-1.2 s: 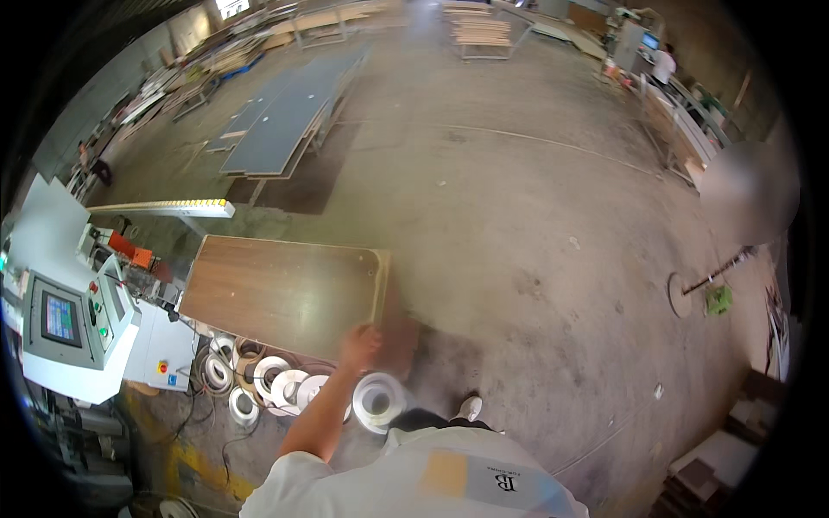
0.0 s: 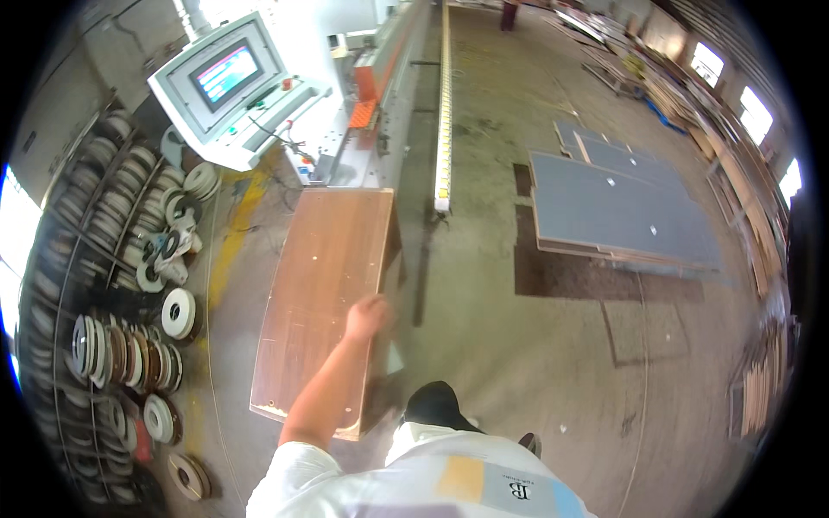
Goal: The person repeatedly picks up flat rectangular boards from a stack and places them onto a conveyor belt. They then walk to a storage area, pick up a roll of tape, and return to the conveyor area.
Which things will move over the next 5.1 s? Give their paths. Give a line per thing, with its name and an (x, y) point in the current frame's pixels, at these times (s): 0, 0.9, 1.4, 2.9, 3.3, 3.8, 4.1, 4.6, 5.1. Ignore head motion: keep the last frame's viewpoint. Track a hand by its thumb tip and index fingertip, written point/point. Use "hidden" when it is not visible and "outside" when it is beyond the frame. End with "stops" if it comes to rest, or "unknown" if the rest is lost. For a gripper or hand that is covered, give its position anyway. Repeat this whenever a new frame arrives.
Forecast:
grey roll of edge banding tape: hidden (542, 299) (528, 256) (534, 284) (529, 275) (526, 226) (536, 220) (560, 245) (548, 266)
metal air blow gun with black hose: (297, 146) (283, 156) (405, 225) (343, 168) (286, 145) (303, 141) stops
left hand: (383, 303)/(383, 298) (288, 161)/(282, 165) (415, 247)/(406, 241) (339, 188)/(340, 184) (285, 153)/(281, 151) (434, 189)/(438, 195) (536, 222)/(543, 234) (554, 255)/(563, 255) (545, 265)/(553, 264)
right hand: (539, 452)/(530, 454) (565, 296)/(553, 311) (546, 246)/(535, 260) (534, 290)/(539, 294) (527, 272)/(529, 284) (538, 229)/(530, 239) (553, 218)/(544, 227) (558, 230)/(567, 237) (568, 242)/(568, 237)

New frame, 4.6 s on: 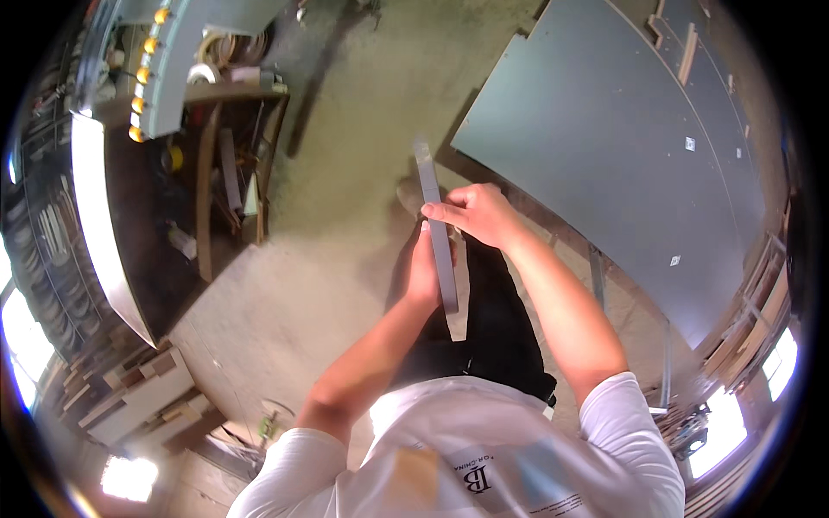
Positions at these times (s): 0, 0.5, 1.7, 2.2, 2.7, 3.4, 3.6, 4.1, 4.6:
grey roll of edge banding tape: (437, 227) (449, 194) (445, 162) (442, 156) (422, 181) (307, 370) (303, 381) (242, 373) (206, 366)
left hand: (424, 225)/(446, 232) (441, 195)/(467, 194) (469, 172)/(465, 162) (473, 165)/(469, 157) (446, 200)/(448, 189) (316, 381)/(322, 365) (312, 388)/(317, 377) (293, 397)/(304, 392) (204, 370)/(212, 366)
right hand: (429, 213)/(456, 228) (504, 193)/(513, 182) (507, 84)/(517, 37) (506, 81)/(516, 38) (519, 90)/(520, 49) (413, 267)/(423, 255) (320, 286)/(324, 282) (134, 344)/(136, 339) (121, 332)/(124, 327)

